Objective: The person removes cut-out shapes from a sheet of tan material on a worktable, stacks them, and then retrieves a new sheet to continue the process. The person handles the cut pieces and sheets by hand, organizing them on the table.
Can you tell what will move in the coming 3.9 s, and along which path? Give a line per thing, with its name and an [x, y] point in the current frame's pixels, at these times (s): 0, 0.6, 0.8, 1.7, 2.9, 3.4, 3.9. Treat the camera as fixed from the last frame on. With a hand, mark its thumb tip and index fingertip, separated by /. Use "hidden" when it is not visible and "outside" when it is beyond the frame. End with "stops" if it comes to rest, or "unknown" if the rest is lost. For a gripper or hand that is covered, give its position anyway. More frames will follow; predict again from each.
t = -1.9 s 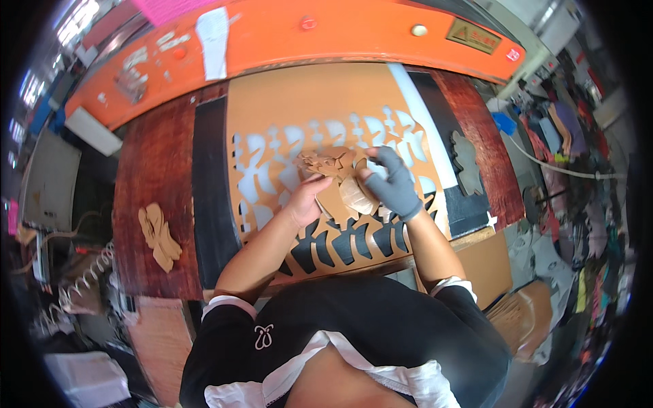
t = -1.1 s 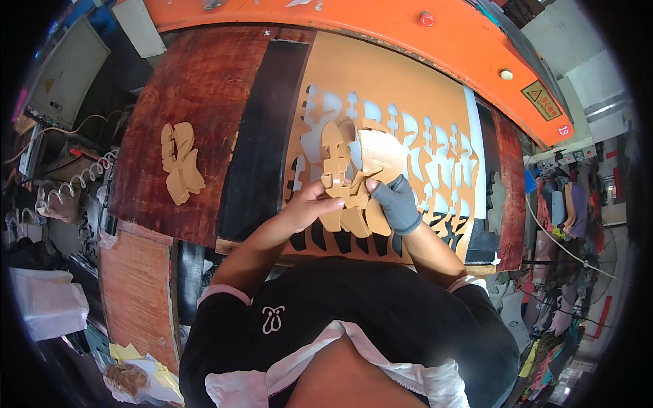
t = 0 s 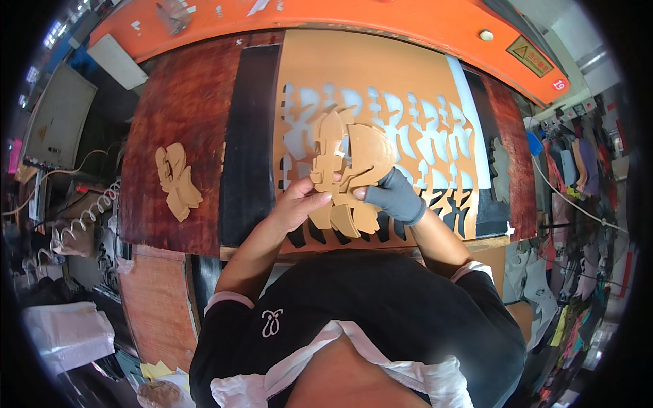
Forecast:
bunch of tan cut-out pieces: [349, 173] [206, 164] [174, 174] [173, 178] stops
left hand: [327, 195]/[338, 177] [202, 181]/[207, 168] [174, 184]/[173, 180] [185, 204]/[172, 195] [185, 198]/[182, 194] [189, 189]/[174, 186] [188, 190]/[173, 186]
right hand: [360, 194]/[346, 170] [226, 161]/[219, 152] [183, 169]/[185, 168] [205, 208]/[189, 191] [193, 204]/[189, 197] [201, 197]/[198, 172] [211, 188]/[208, 184]

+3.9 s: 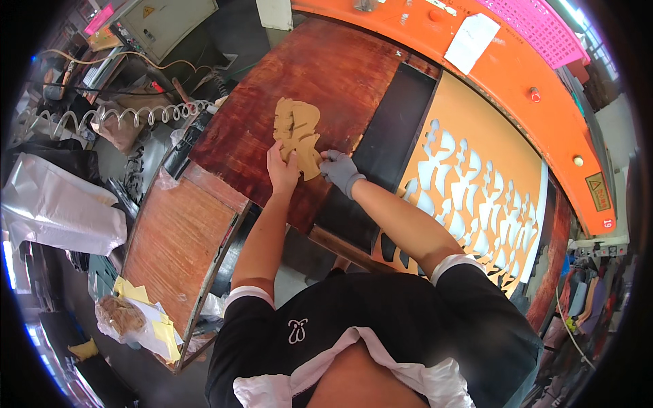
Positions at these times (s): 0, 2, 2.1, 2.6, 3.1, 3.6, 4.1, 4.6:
flared tan cut-out piece: hidden [310, 150] [310, 145] [315, 118] [312, 115] [315, 127] [305, 121] hidden
left hand: [294, 153]/[281, 140] [272, 150]/[274, 147] [270, 149]/[273, 146] [263, 148]/[267, 146] [257, 148]/[263, 146] [257, 149]/[263, 146] [258, 149]/[263, 146] [280, 151]/[281, 147]
right hand: [319, 165]/[316, 159] [320, 154]/[316, 148] [319, 146]/[317, 144] [322, 119]/[322, 126] [323, 119]/[321, 120] [334, 116]/[320, 112] [312, 114]/[312, 112] [309, 118]/[306, 111]

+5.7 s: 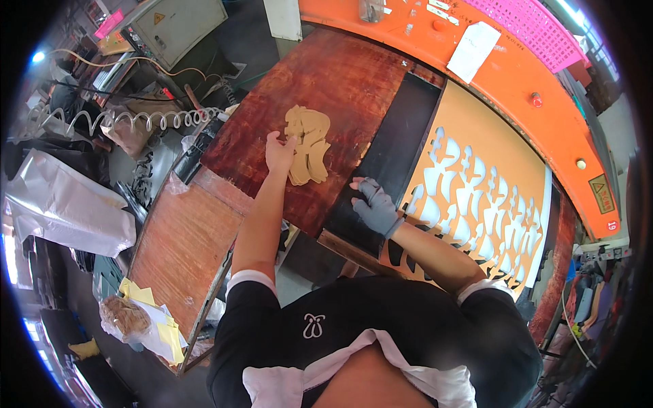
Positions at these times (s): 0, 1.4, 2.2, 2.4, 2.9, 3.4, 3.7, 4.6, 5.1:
left hand: [295, 141]/[279, 137] [290, 152]/[292, 144] [301, 148]/[299, 143] stops
right hand: [353, 202]/[351, 184] [303, 173]/[307, 147] [310, 175]/[313, 149] [311, 176]/[314, 149] [309, 176]/[314, 149] [309, 176]/[314, 149] [309, 175]/[314, 149] [300, 166]/[312, 148] [300, 166]/[312, 147]

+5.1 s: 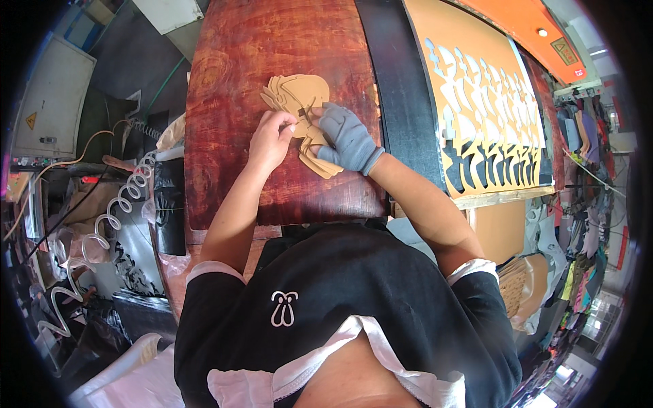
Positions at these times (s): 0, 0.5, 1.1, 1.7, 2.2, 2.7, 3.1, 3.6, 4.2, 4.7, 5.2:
left hand: [292, 127]/[292, 121] [289, 126]/[289, 121] [290, 128]/[289, 122] [291, 128]/[290, 122] [290, 128]/[290, 122] [289, 127]/[290, 122] [286, 128]/[289, 122] [289, 123]/[284, 121] [286, 112]/[277, 108] [291, 126]/[292, 120] [270, 101]/[266, 106]

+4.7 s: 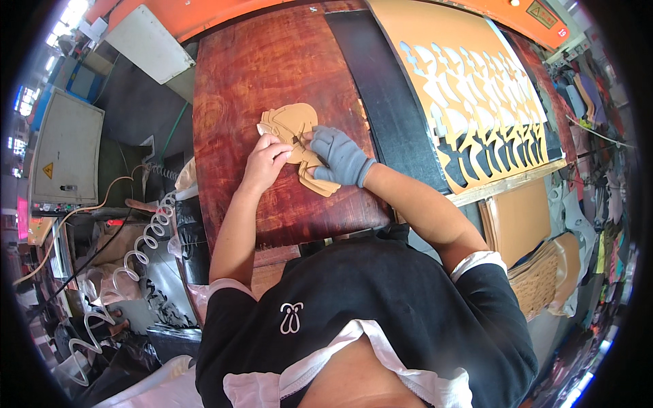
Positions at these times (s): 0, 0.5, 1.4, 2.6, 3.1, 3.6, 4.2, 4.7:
left hand: [289, 154]/[289, 148] [267, 134]/[265, 138] [280, 144]/[275, 142] stops

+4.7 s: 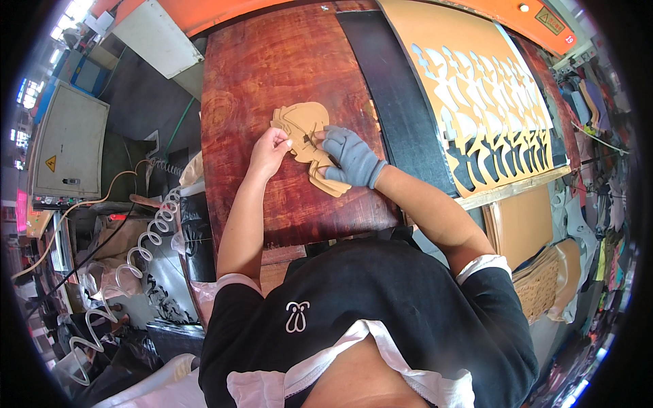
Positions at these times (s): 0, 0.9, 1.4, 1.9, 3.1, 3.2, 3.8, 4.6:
left hand: [289, 142]/[284, 140] [276, 140]/[277, 135] [298, 152]/[290, 138] [284, 133]/[267, 120] [277, 121]/[269, 111] [276, 120]/[269, 111] [286, 133]/[283, 120] [282, 125]/[283, 120]

